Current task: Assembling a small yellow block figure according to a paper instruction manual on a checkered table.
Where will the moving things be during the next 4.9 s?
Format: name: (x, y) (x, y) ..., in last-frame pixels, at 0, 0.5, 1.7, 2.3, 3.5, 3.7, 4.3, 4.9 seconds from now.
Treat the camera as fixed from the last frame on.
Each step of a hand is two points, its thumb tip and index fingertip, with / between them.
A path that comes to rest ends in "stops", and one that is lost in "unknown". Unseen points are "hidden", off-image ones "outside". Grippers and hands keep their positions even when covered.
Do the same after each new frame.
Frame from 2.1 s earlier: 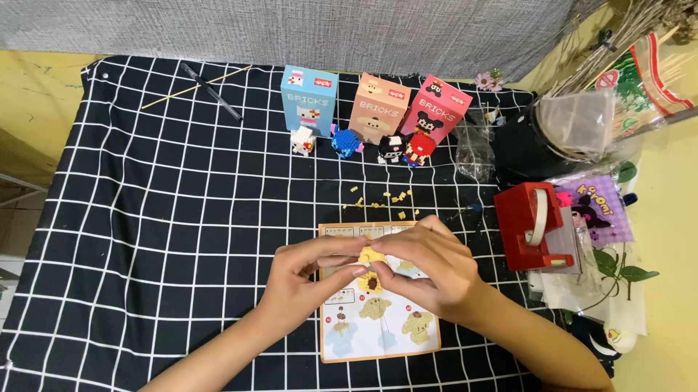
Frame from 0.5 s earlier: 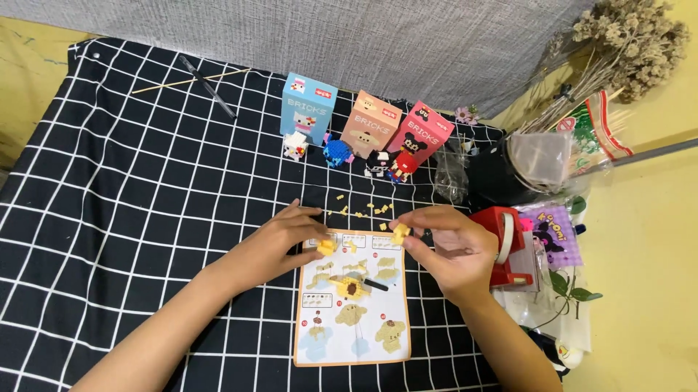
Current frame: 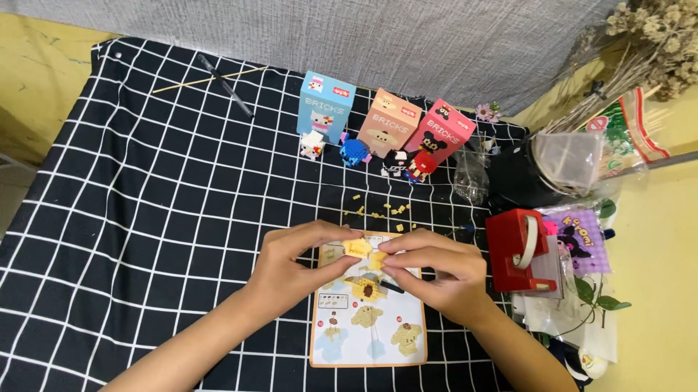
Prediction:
yellow block figure body: (357, 248) (357, 268) (360, 289) (360, 292) (378, 304) (379, 306) (357, 232) (360, 239)
small yellow block section: (376, 260) (373, 269) (372, 282) hidden hidden hidden hidden hidden
left hand: (355, 263)/(357, 235) (359, 277)/(363, 252) (367, 295)/(364, 278) (369, 296)/(367, 279) (367, 311)/(375, 290) (368, 312)/(375, 293) (356, 248)/(359, 221) (354, 246)/(358, 230)
right hand: (386, 274)/(387, 263) (380, 280)/(380, 275) (379, 298)/(382, 289) (372, 296)/(377, 285) (378, 312)/(381, 291) (378, 317)/(385, 291) (362, 244)/(358, 218) (365, 248)/(359, 230)

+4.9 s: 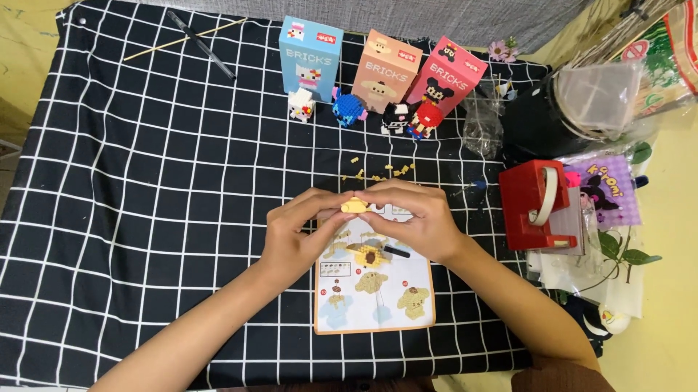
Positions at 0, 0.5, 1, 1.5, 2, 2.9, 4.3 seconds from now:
yellow block dog head with brown hat: (368, 256) (368, 256) (368, 256) (368, 256) (368, 256) (371, 262) (408, 214)
left hand: (350, 213)/(353, 196) (346, 221)/(353, 211) (344, 225)/(345, 207) (347, 226)/(346, 224) (353, 223)/(347, 222) (347, 220)/(350, 201) (346, 223)/(352, 194)
right hand: (363, 215)/(354, 196) (397, 225)/(391, 224) (361, 217)/(353, 216) (360, 220)/(351, 220) (357, 216)/(348, 218) (368, 272)/(362, 258) (427, 209)/(404, 203)

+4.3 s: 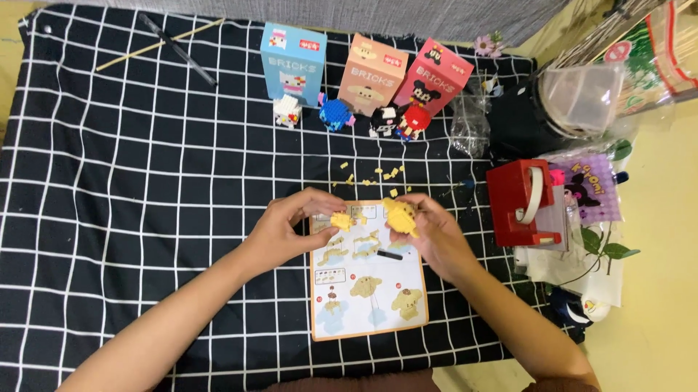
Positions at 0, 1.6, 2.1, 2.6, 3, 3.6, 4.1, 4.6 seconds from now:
yellow block figure body: (341, 221) (332, 226) (331, 228) (334, 226) (334, 225) (328, 225) stops
yellow block dog head with brown hat: (400, 218) (399, 222) (399, 222) (399, 222) (379, 219) (335, 223) stops
left hand: (339, 233)/(344, 204) (320, 198)/(322, 180) (332, 236)/(332, 224) (328, 239)/(332, 214) (330, 238)/(324, 219) (331, 239)/(326, 192) stops
right hand: (418, 213)/(395, 205) outside outside (416, 238)/(412, 217) (388, 227)/(385, 215) (344, 228)/(333, 220) (339, 230)/(328, 223) (337, 230)/(330, 223)

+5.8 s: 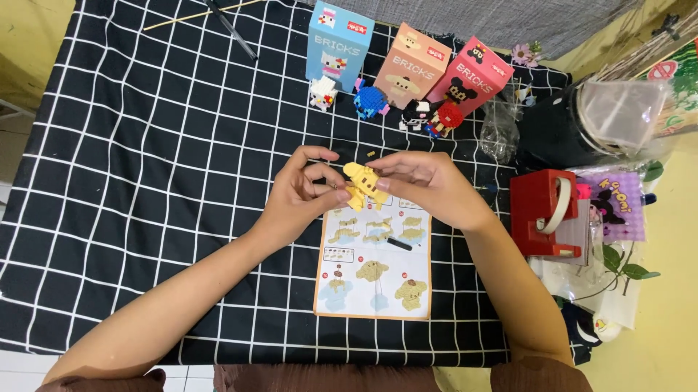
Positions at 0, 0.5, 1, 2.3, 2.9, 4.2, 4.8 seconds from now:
left hand: (348, 196)/(337, 159) (346, 195)/(337, 167) (345, 196)/(337, 171) (348, 196)/(341, 178) (351, 199)/(346, 179) stops
right hand: (381, 184)/(369, 166) (379, 188)/(369, 167) (377, 188)/(368, 167) (377, 188)/(367, 165) (378, 184)/(364, 162) (373, 201)/(368, 166) (375, 199)/(369, 165)

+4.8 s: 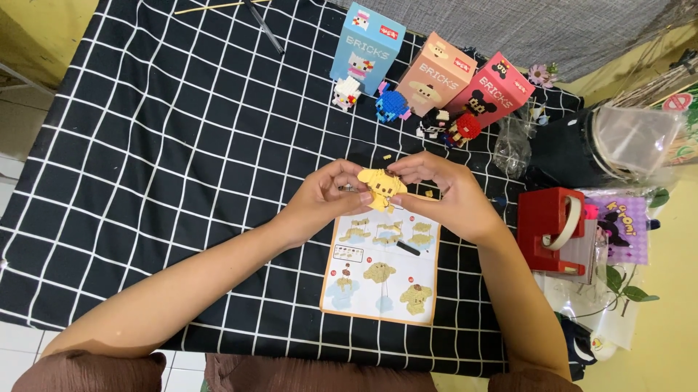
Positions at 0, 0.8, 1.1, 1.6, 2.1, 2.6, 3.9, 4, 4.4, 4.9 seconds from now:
yellow block figure body: (380, 201) (368, 201) (363, 210) (362, 211) (365, 212) (366, 210) (371, 207) (371, 207) (370, 209) hidden
yellow block dog head with brown hat: (382, 183) (414, 169) (428, 187) (419, 218) (412, 218) (412, 217) (411, 214) (410, 212) (420, 207) (406, 229)
left hand: (367, 199)/(369, 179) (370, 211)/(371, 185) (359, 221)/(363, 201) (353, 228)/(362, 196) (358, 223)/(361, 205) (357, 222)/(361, 202) (365, 222)/(363, 205) (366, 221)/(363, 205) (365, 227)/(372, 201) (390, 234)/(400, 217)
right hand: (393, 201)/(390, 168) (425, 192)/(426, 156) (437, 206)/(437, 175) (434, 227)/(430, 221) (429, 224)/(426, 217) (427, 222)/(426, 215) (424, 221)/(423, 206) (426, 221)/(426, 206) (441, 214)/(435, 204) (421, 246)/(422, 221)

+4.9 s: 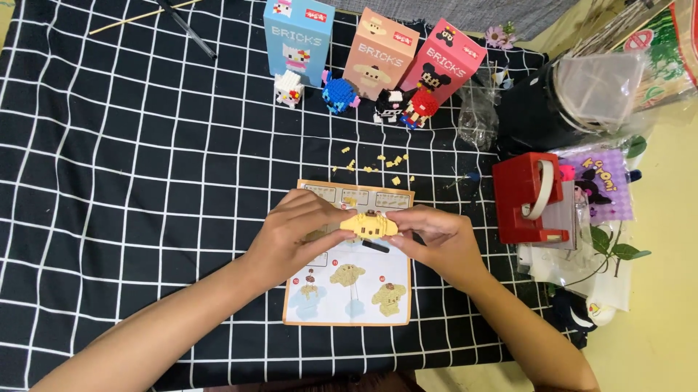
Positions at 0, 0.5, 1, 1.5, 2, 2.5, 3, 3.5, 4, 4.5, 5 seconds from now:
yellow block dog head with brown hat: (369, 225) (372, 232) (365, 237) (363, 250) (363, 257) (360, 258) (359, 250) (364, 259) (363, 259) (377, 242) (385, 258)
left hand: (351, 235)/(357, 214) (354, 241)/(357, 226) (366, 264)/(370, 215) (365, 262)/(372, 234) (362, 270)/(371, 246) (358, 276)/(365, 244) (364, 261)/(368, 231) (367, 274)/(370, 244) (366, 280)/(368, 244) (357, 264)/(362, 233) (360, 279)/(361, 256)
right hand: (390, 241)/(386, 213) (390, 241)/(388, 224) (386, 246)/(386, 234) (380, 256)/(378, 237) (393, 262)/(385, 249) (389, 267)/(389, 255) (389, 256)/(391, 231) (386, 268)/(387, 247) (385, 274)/(389, 251) (398, 257)/(396, 233) (383, 284)/(389, 241)

